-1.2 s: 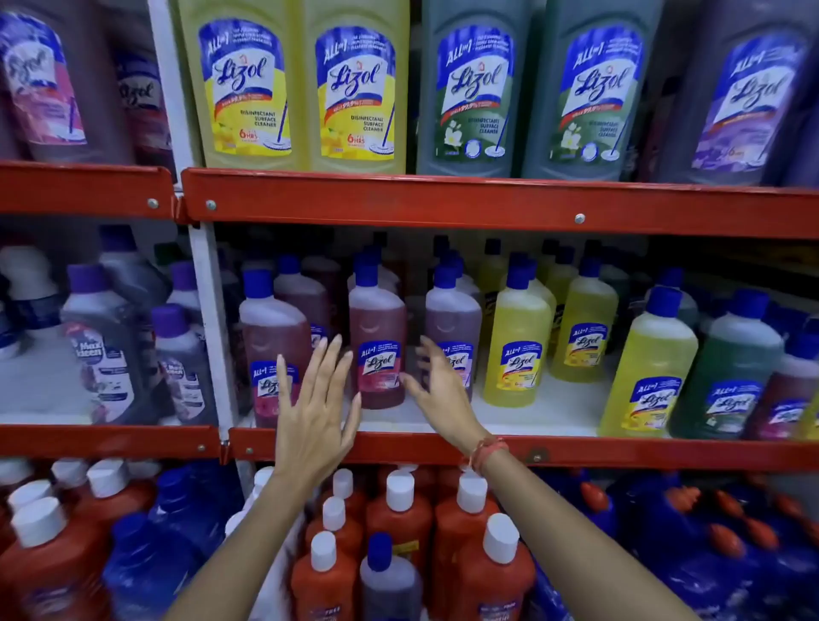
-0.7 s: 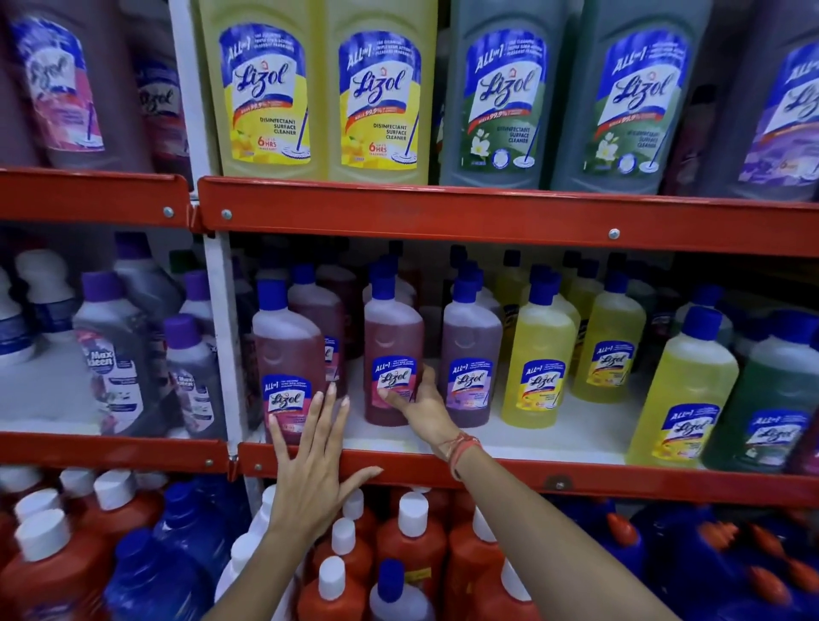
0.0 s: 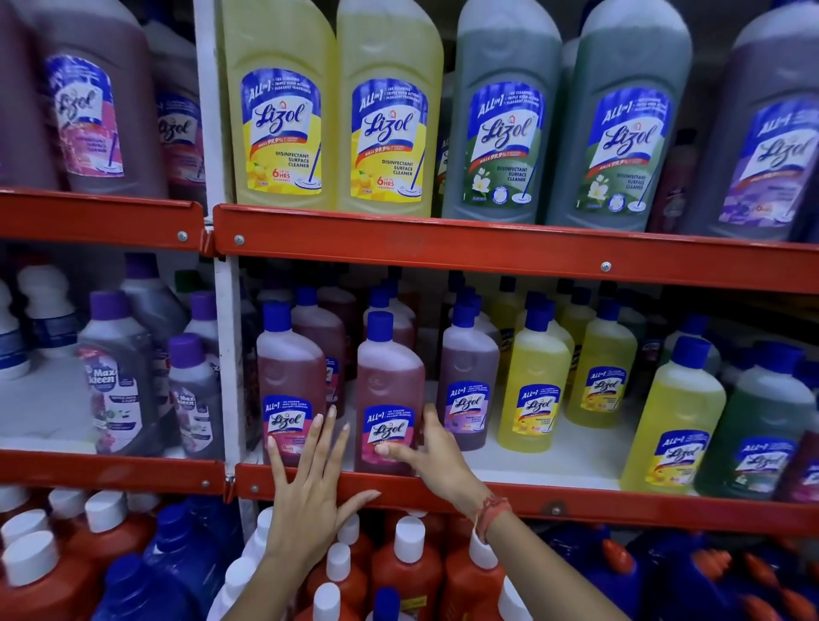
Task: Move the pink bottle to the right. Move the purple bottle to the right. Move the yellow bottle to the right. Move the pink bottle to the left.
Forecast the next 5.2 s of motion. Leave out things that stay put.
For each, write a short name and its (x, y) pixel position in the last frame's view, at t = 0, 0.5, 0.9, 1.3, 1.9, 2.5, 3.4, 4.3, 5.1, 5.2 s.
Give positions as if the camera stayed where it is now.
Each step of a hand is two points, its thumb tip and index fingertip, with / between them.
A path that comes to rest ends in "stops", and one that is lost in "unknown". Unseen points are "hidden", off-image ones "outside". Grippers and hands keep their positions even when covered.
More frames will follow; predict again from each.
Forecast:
small purple Lizol bottle: (467, 380) (467, 380) (465, 381) (463, 387) (472, 403) stops
small yellow Lizol bottle: (535, 383) (535, 383) (535, 383) (535, 383) (535, 383) (535, 382) (553, 408) (559, 409) stops
left hand: (374, 489)/(341, 428) (374, 489)/(341, 428) (373, 487)/(341, 427) (374, 489)/(342, 426) (374, 489)/(341, 430) (373, 489)/(341, 431) (373, 489)/(341, 431) (345, 442)/(347, 403) (326, 429)/(347, 401) (329, 428)/(352, 403)
right hand: (375, 448)/(406, 412) (420, 416)/(434, 408) (453, 409)/(480, 389) (451, 414)/(473, 392) (462, 444)/(479, 409) (536, 402)/(563, 390) (558, 425)/(561, 406) (425, 415)/(415, 406) (427, 412)/(403, 409) (430, 414)/(409, 411)

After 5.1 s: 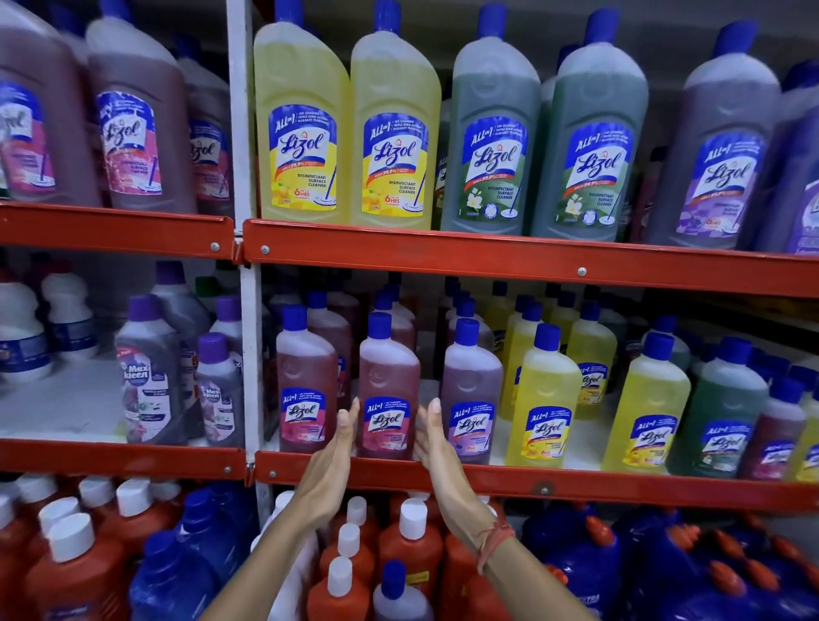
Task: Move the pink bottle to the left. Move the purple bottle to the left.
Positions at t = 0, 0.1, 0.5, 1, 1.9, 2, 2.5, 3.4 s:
small yellow Lizol bottle: (544, 398) (544, 398) (544, 398) (544, 398) (544, 398) (544, 398) (547, 397) (566, 400)
left hand: (343, 412)/(358, 392) (346, 411)/(363, 393) (344, 415)/(364, 396) (426, 414)/(439, 416) (444, 406)/(454, 413) (445, 405)/(455, 414) (532, 429)/(531, 422) (520, 408)/(539, 432)
right hand: (429, 399)/(407, 400) (432, 401)/(412, 401) (446, 409)/(420, 412) (511, 418)/(494, 418) (526, 417)/(495, 448) (530, 418)/(496, 444) (593, 428)/(563, 434) (627, 418)/(586, 430)

